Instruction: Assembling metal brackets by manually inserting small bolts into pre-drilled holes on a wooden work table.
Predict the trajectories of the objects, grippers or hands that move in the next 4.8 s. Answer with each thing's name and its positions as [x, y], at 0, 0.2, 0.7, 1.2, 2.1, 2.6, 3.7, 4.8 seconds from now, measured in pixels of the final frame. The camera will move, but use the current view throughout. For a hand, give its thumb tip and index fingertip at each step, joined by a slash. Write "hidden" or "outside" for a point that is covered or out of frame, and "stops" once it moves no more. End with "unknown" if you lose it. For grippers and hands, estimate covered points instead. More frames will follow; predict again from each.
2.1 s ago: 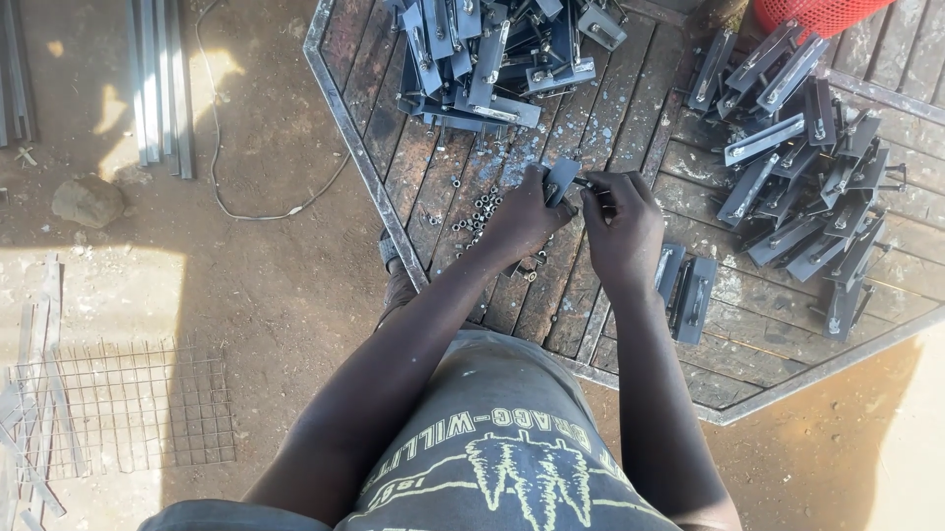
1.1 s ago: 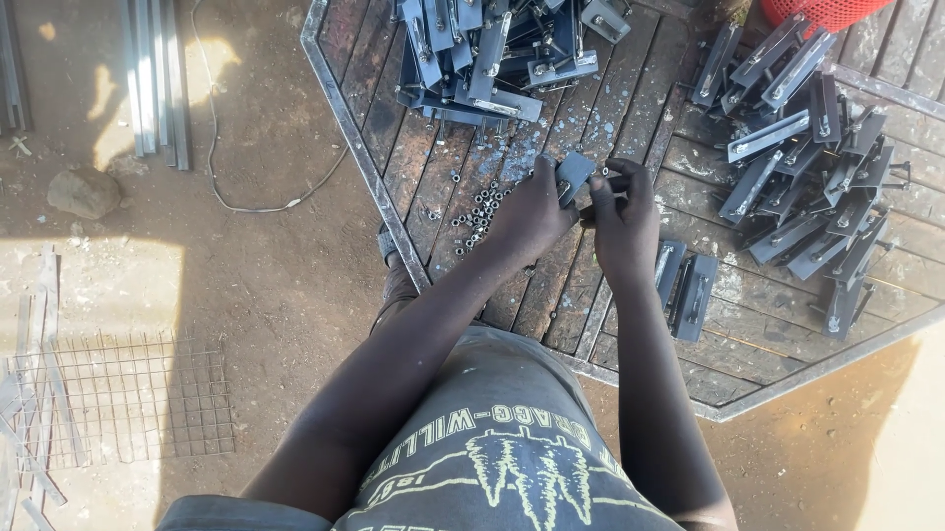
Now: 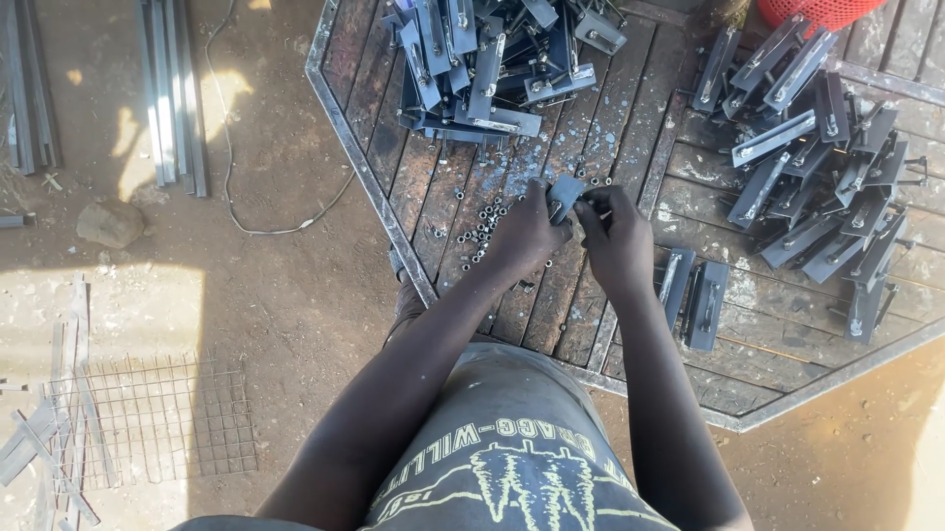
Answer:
grey metal bracket with bolts: [564, 198] [565, 195] [571, 190] [575, 198] [619, 57] [625, 75] stops
grey metal bracket with bolts: [706, 305] [706, 305] [706, 305] [706, 305] [706, 305] [695, 325] [479, 230] [473, 235]
left hand: [567, 228]/[551, 204] [566, 223]/[551, 197] [575, 215]/[562, 189] [588, 212]/[580, 188] [550, 88]/[557, 36] [543, 181]/[532, 130] [482, 179]/[485, 188] [446, 201]/[486, 210]
right hand: [581, 203]/[589, 199] [609, 186]/[579, 219] [594, 195]/[610, 186] [642, 161]/[610, 189] [634, 38]/[637, 52] [710, 232]/[720, 219] [561, 225]/[563, 216] [569, 247]/[566, 246]

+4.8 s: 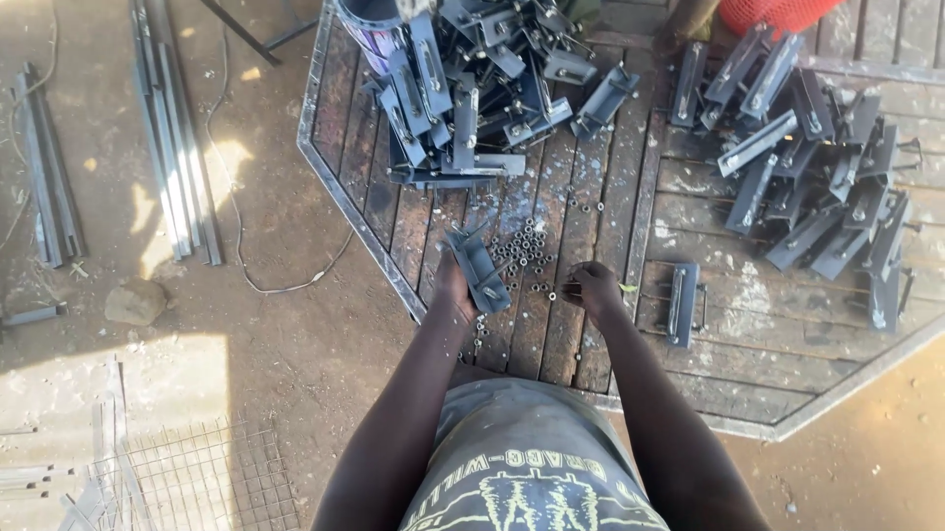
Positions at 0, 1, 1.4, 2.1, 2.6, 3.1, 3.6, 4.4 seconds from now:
grey metal bracket with bolts: [478, 268] [483, 258] [477, 251] [488, 248] [492, 246] [492, 248] [497, 249] [490, 252]
left hand: [446, 247]/[485, 250] [444, 249]/[460, 252] [435, 244]/[444, 253] [454, 242]/[467, 247] [453, 239]/[469, 243] [449, 242]/[465, 249] [456, 244]/[479, 249] [440, 249]/[475, 248]
right hand: [574, 270]/[571, 270] [530, 281]/[532, 271] [513, 286]/[520, 277] [521, 281]/[517, 275] [530, 261]/[521, 289] [520, 295]/[520, 279] [534, 269]/[523, 292] [547, 291]/[533, 282]

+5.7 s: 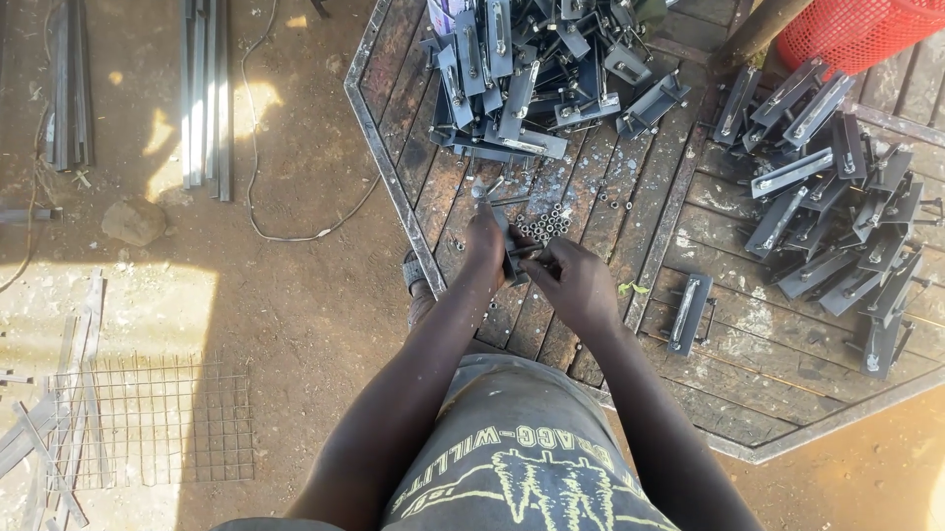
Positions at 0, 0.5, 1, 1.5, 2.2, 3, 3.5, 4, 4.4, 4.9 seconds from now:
grey metal bracket with bolts: [508, 242] [518, 234] [517, 189] [543, 159] [576, 150] [564, 144] [495, 145] [510, 166] [529, 180] [542, 196]
left hand: [480, 212]/[502, 223] [493, 210]/[509, 218] [509, 180]/[521, 194] [537, 152]/[553, 173] [575, 148]/[578, 145] [561, 144]/[571, 154] [486, 134]/[502, 145] [495, 144]/[517, 147] [516, 156]/[542, 171] [544, 172]/[536, 174]
right hand: [527, 261]/[542, 264] [537, 250]/[544, 261] [558, 236]/[556, 260] [580, 215]/[580, 230] [579, 211]/[568, 252] [596, 202]/[574, 244] [564, 276]/[558, 267] [579, 232]/[575, 240] [596, 173]/[594, 173] [591, 189]/[601, 187]

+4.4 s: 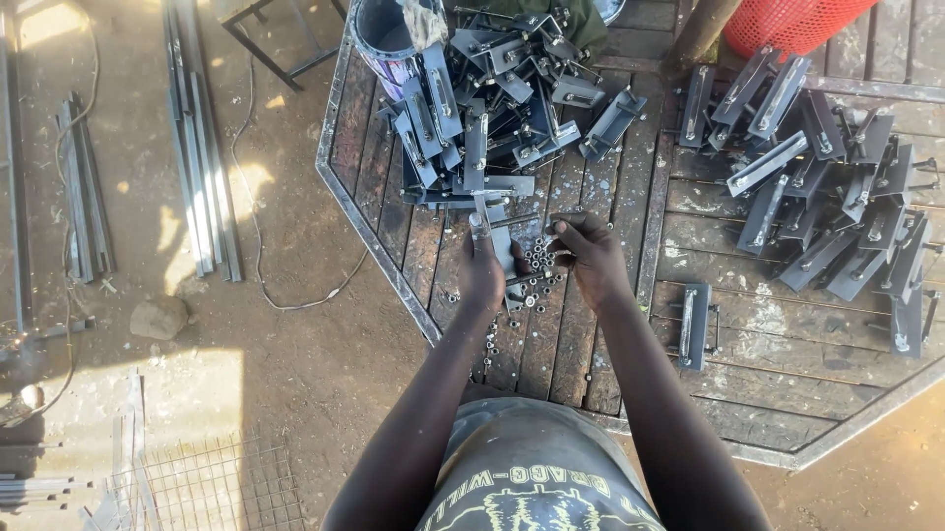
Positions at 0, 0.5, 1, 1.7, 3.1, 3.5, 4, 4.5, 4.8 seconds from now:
grey metal bracket with bolts: [495, 240] [503, 263] [514, 268] [513, 264] [518, 252] [514, 254] [524, 247] [522, 236] [517, 233]
left hand: [477, 221]/[506, 229] [496, 245]/[496, 241] [513, 244]/[534, 252] [515, 246]/[520, 240] [507, 232]/[533, 252] [504, 229]/[531, 247] [515, 230]/[522, 237] [527, 218]/[532, 228] [510, 216]/[525, 232]
right hand: [557, 224]/[556, 222] [550, 247]/[560, 242] [574, 233]/[563, 269] [568, 248]/[573, 244] [586, 226]/[558, 260] [566, 241]/[558, 235] [576, 220]/[564, 262] [573, 243]/[572, 246] [555, 279]/[555, 267]

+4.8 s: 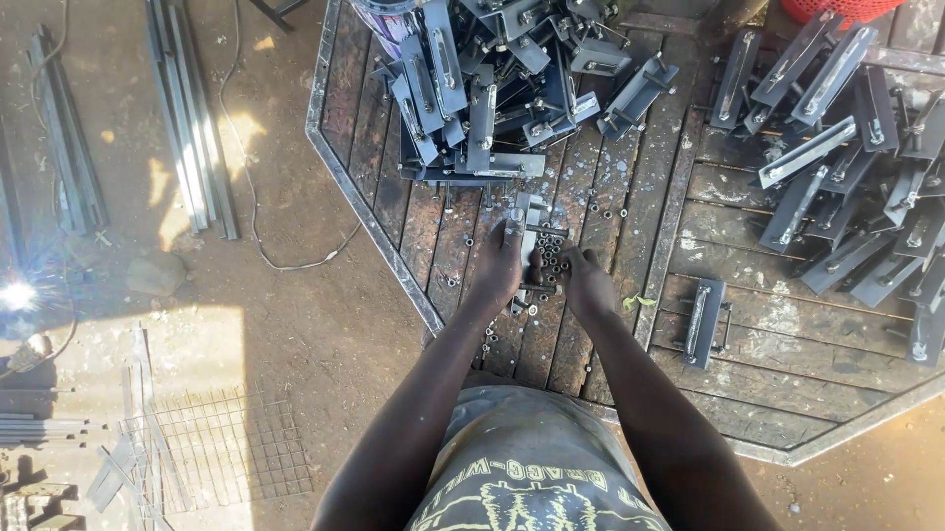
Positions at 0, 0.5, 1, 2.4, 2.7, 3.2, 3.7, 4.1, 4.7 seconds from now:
grey metal bracket with bolts: [524, 236] [529, 233] [530, 231] [531, 235] [535, 235] [542, 232] stops
left hand: [517, 218]/[533, 234] [526, 239]/[538, 258] [525, 272]/[532, 288] [517, 298]/[518, 306] [530, 302]/[524, 305] [527, 285]/[525, 294] [533, 282]/[531, 298] [531, 288]/[533, 299] [541, 284]/[541, 296]
right hand: [562, 276]/[563, 263] [593, 238]/[598, 226] [562, 278]/[566, 260] [555, 297]/[551, 287] [550, 298]/[549, 279] [562, 297]/[564, 291] [562, 291]/[567, 279] [568, 275]/[576, 282] [585, 268]/[596, 285]

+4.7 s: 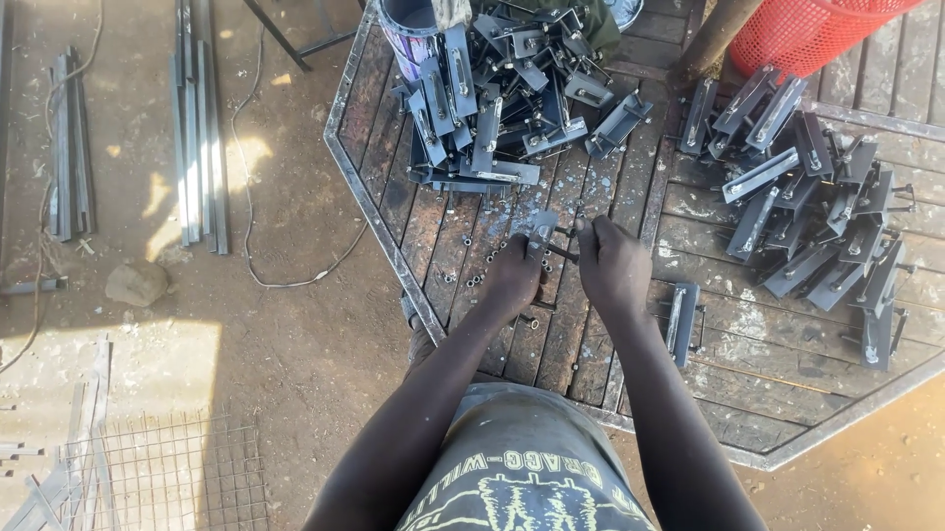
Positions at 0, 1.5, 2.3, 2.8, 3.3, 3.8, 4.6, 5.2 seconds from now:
grey metal bracket with bolts: [539, 236] [560, 228] [619, 111] stops
grey metal bracket with bolts: [682, 323] [682, 323] [682, 323] [679, 321] [514, 230] [467, 268] [495, 272] [504, 247]
left hand: [543, 239]/[541, 258] [576, 188]/[565, 212] [584, 202]/[579, 206] [606, 240]/[594, 247] [529, 187]/[556, 204] [467, 226]/[482, 248] [459, 237]/[487, 255] [474, 226]/[493, 234]
right hand: [582, 223]/[591, 243] [589, 207]/[591, 205] [651, 140]/[657, 143] [667, 320]/[717, 310] [594, 218]/[572, 238] [540, 276]/[540, 263] [560, 269]/[560, 263] [555, 266]/[556, 251]

